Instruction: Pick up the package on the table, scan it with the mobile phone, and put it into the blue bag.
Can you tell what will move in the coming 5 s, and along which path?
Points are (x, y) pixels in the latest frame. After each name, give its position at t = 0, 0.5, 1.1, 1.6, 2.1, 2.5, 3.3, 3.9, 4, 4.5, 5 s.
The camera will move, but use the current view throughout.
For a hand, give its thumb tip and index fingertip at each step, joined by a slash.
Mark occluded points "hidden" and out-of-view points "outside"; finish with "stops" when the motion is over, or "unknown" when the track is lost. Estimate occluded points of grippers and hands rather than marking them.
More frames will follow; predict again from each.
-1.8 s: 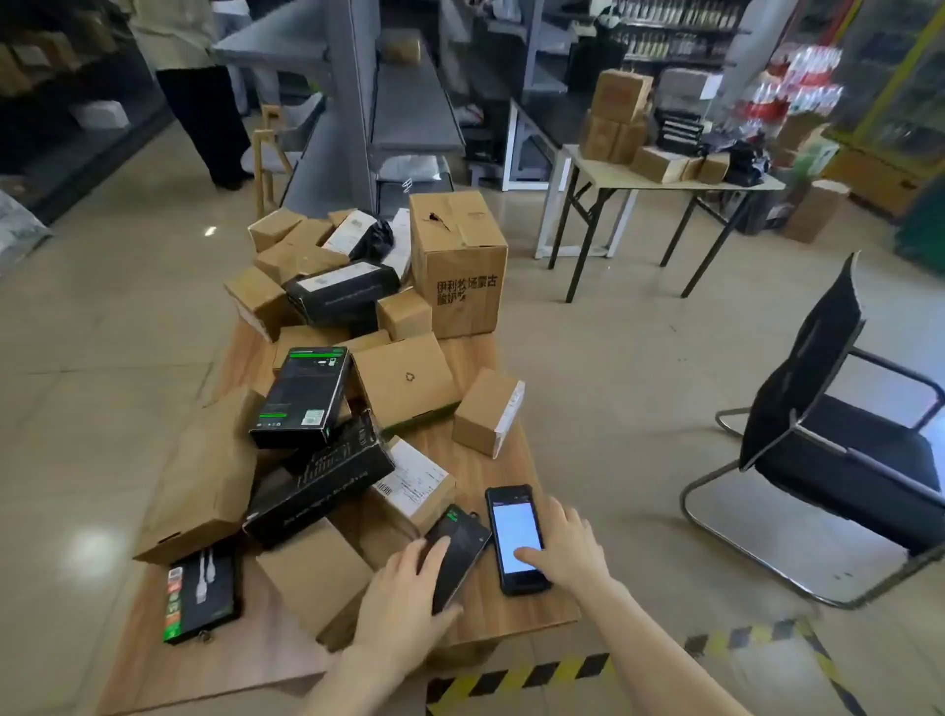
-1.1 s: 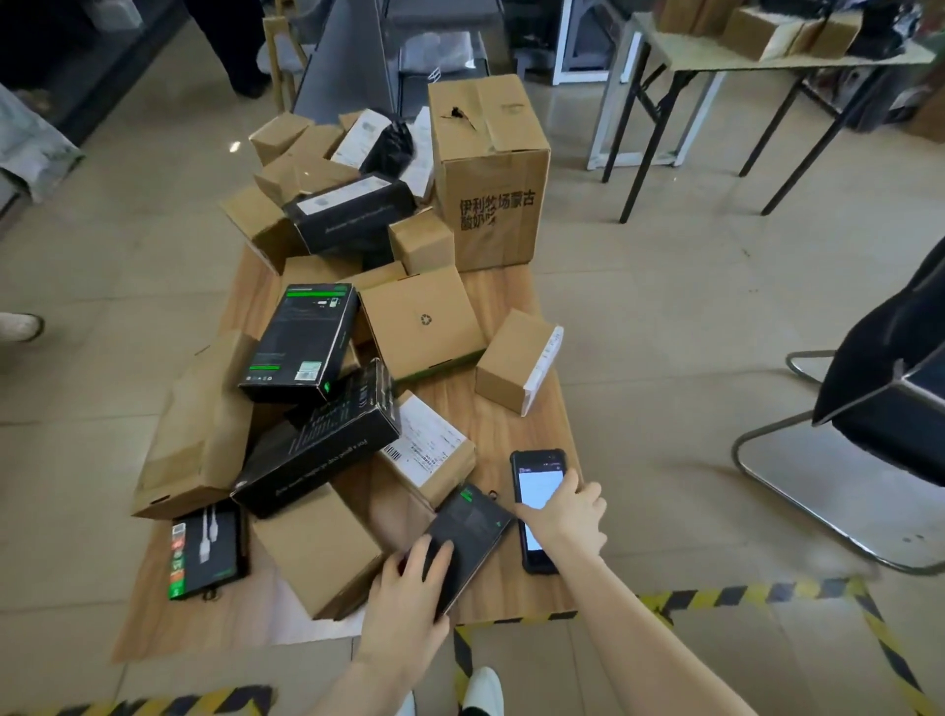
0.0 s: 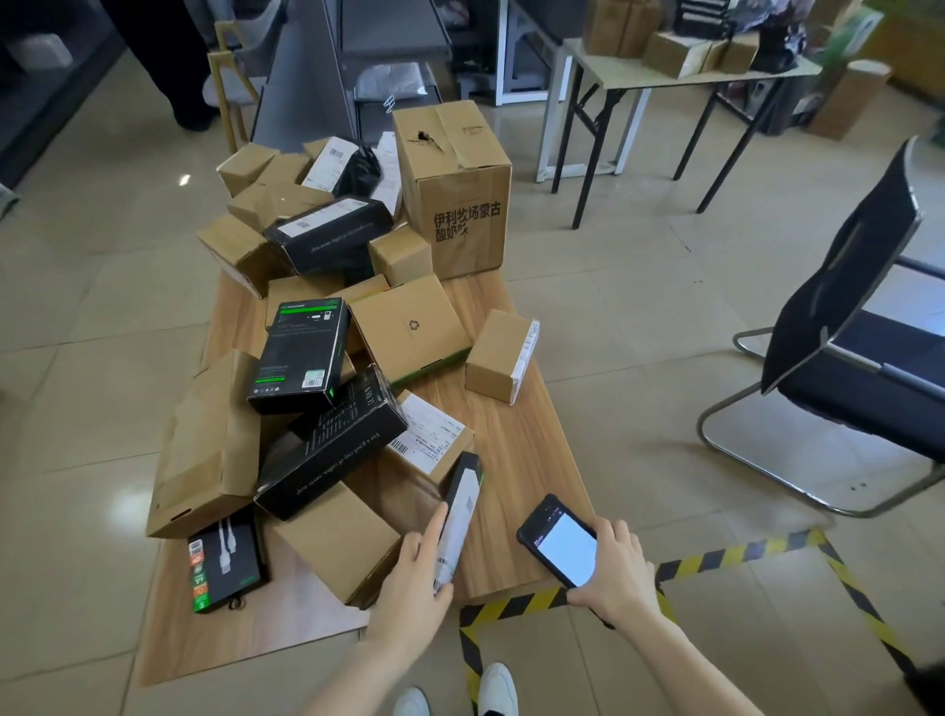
black mobile phone scanner: (569, 551) (577, 552) (591, 533) (595, 534) (579, 523) (361, 488) outside outside outside outside outside
slim black box with green corner and shipping label: (458, 521) (477, 529) (480, 523) (481, 523) (451, 510) (181, 549) outside hidden outside outside outside
left hand: (449, 572)/(437, 498) (447, 551)/(451, 505) (449, 537)/(453, 497) (453, 539)/(458, 501) (416, 534)/(415, 500) (133, 622)/(116, 585) unknown
right hand: (562, 594)/(588, 525) (584, 594)/(594, 511) (601, 563)/(602, 493) (607, 567)/(600, 488) (570, 570)/(593, 489) (364, 543)/(364, 446) outside outside outside outside outside

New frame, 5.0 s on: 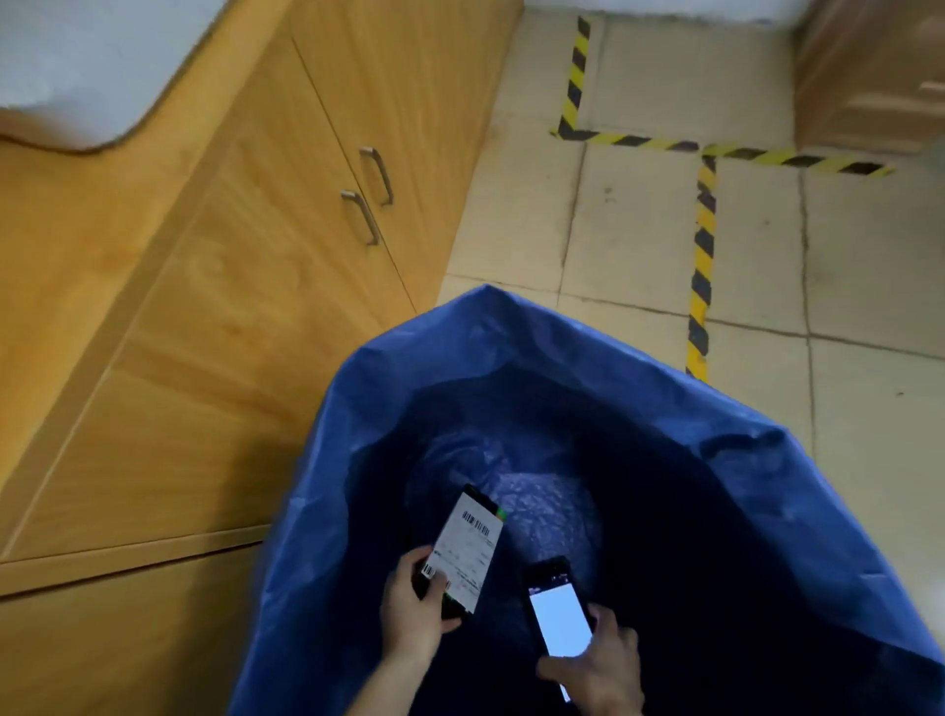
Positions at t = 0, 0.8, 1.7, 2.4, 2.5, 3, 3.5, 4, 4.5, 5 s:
black mobile phone scanner: (561, 623) (543, 606) hidden hidden hidden hidden hidden hidden hidden hidden
slim black box with green corner and shipping label: (464, 551) (470, 530) hidden hidden hidden hidden hidden hidden hidden hidden
left hand: (439, 575)/(434, 553) (462, 558)/(439, 534) outside unknown
right hand: (535, 665)/(584, 604) (526, 640)/(565, 593) unknown

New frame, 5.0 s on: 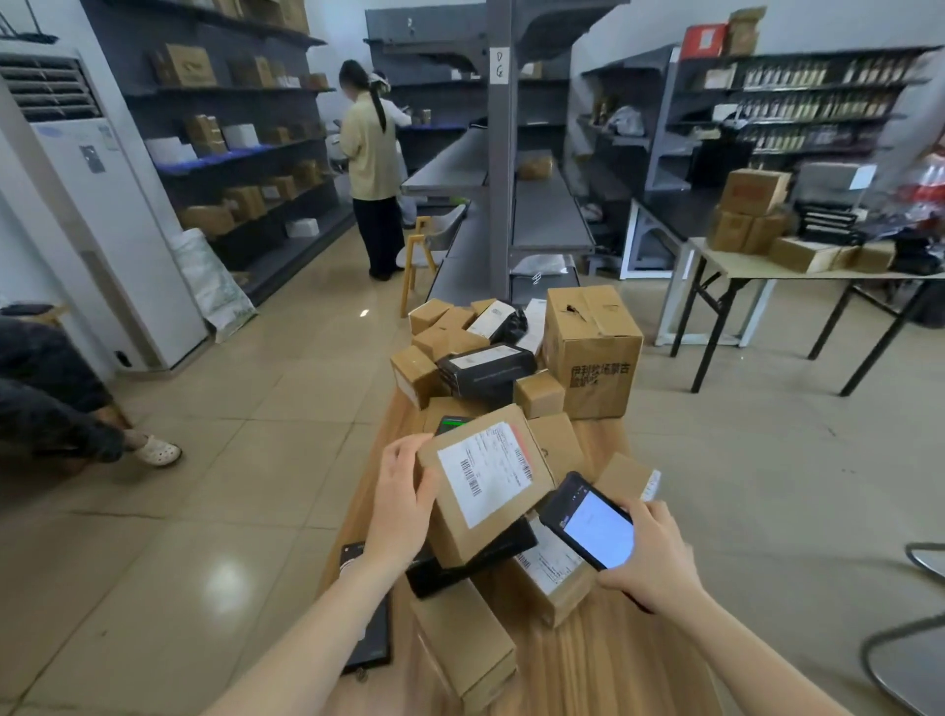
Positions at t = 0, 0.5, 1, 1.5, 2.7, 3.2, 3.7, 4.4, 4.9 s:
black mobile phone scanner: (595, 528) (583, 539) (561, 544) (537, 527) (518, 506) (297, 647) outside outside outside
flat brown cardboard package: (481, 480) (457, 483) (453, 483) (456, 487) (435, 493) outside outside outside outside
left hand: (434, 464)/(432, 438) (472, 516)/(430, 466) (464, 526)/(414, 463) (459, 555)/(415, 473) (411, 571)/(383, 461) outside unknown
right hand: (591, 574)/(611, 502) (581, 583)/(597, 510) (557, 586)/(577, 510) (533, 568)/(550, 496) (526, 544)/(521, 461) outside/(309, 596) outside outside outside

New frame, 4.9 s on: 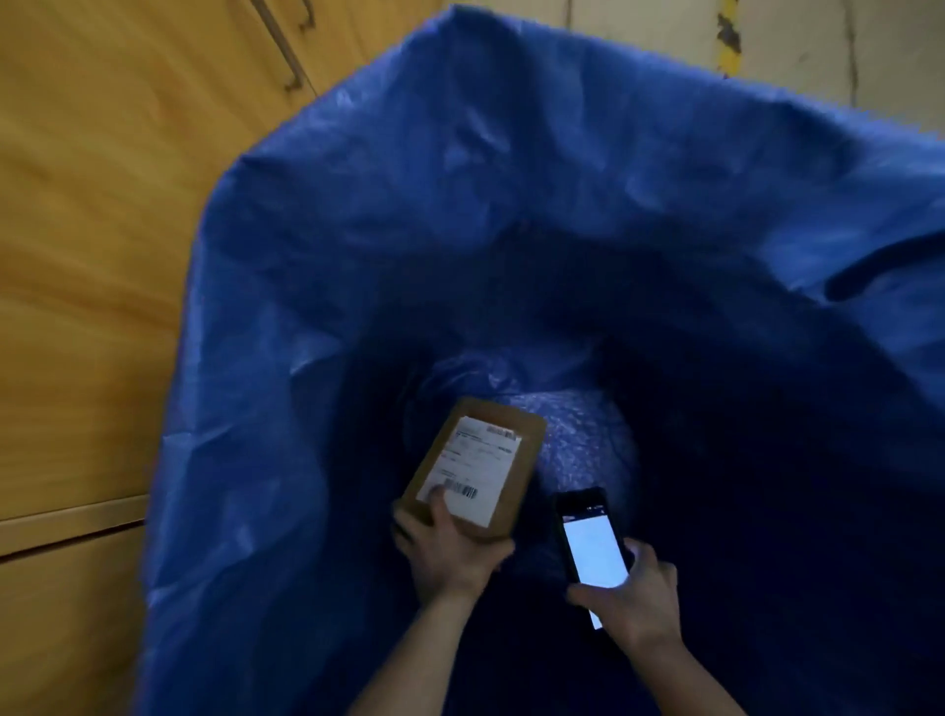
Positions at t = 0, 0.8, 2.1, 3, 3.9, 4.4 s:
black mobile phone scanner: (595, 554) outside hidden hidden hidden hidden
flat brown cardboard package: (474, 469) (512, 471) stops
left hand: (513, 543)/(439, 483) (537, 641)/(504, 557) unknown
right hand: (570, 592)/(619, 540) outside/(806, 714) unknown

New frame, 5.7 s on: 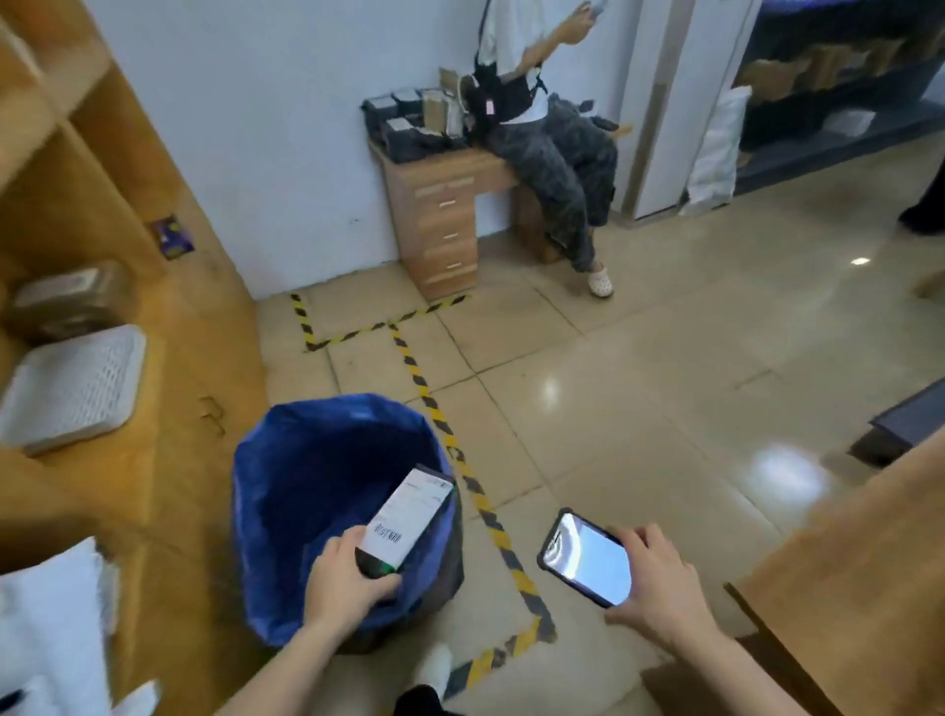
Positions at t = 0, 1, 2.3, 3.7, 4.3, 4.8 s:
black mobile phone scanner: (591, 561) (371, 520) (384, 472) outside outside outside
slim black box with white cable picture: (405, 520) (319, 525) (343, 492) hidden hidden hidden
wide black box with printed text and shipping label: hidden hidden hidden outside outside (868, 576)
left hand: (400, 583)/(375, 536) (330, 542)/(305, 541) (342, 486)/(341, 477) outside (936, 661)/outside (815, 504)/(825, 498)
right hand: (592, 616)/(603, 531) (359, 535)/(384, 514) (367, 494)/(401, 460) outside outside outside

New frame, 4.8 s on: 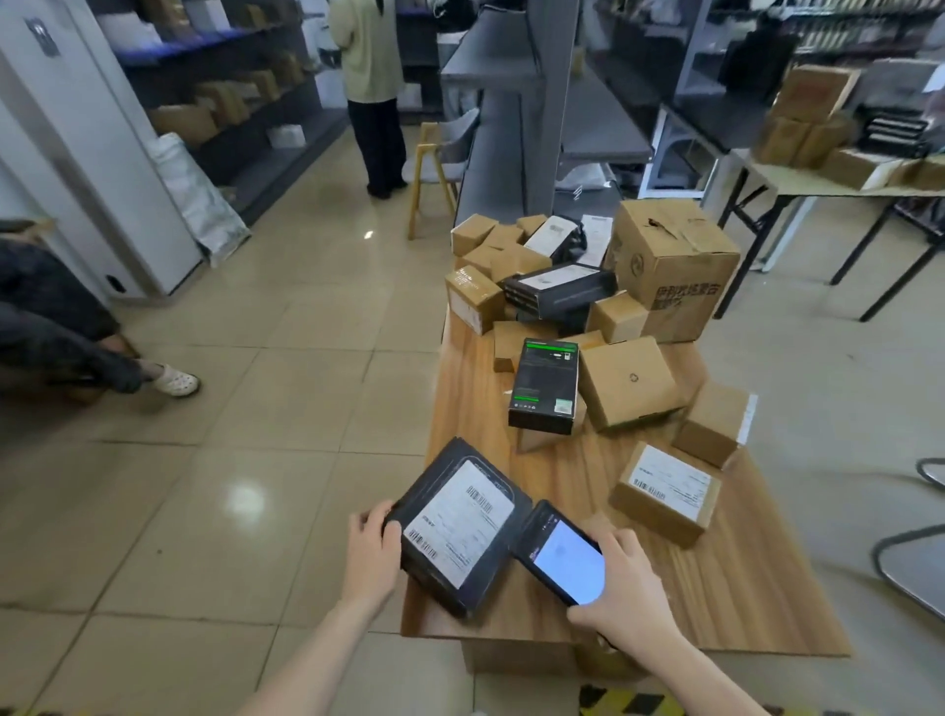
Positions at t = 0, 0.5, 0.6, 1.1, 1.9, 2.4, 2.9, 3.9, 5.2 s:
black mobile phone scanner: (565, 559) (543, 546) (539, 544) (533, 518) (539, 511) (513, 500) (468, 523) outside outside
wide black box with printed text and shipping label: (458, 524) (446, 513) (444, 512) (438, 500) (436, 502) (431, 498) (422, 507) outside outside
left hand: (389, 522)/(396, 503) (431, 523)/(393, 487) (455, 534)/(399, 484) (425, 563)/(431, 489) (389, 537)/(427, 486) (415, 540)/(395, 467) (413, 555)/(384, 495) outside outside
right hand: (555, 606)/(586, 532) (535, 591)/(563, 515) (530, 586)/(557, 510) (535, 558)/(546, 483) (554, 535)/(546, 471) (515, 537)/(528, 473) (457, 553)/(480, 503) outside outside

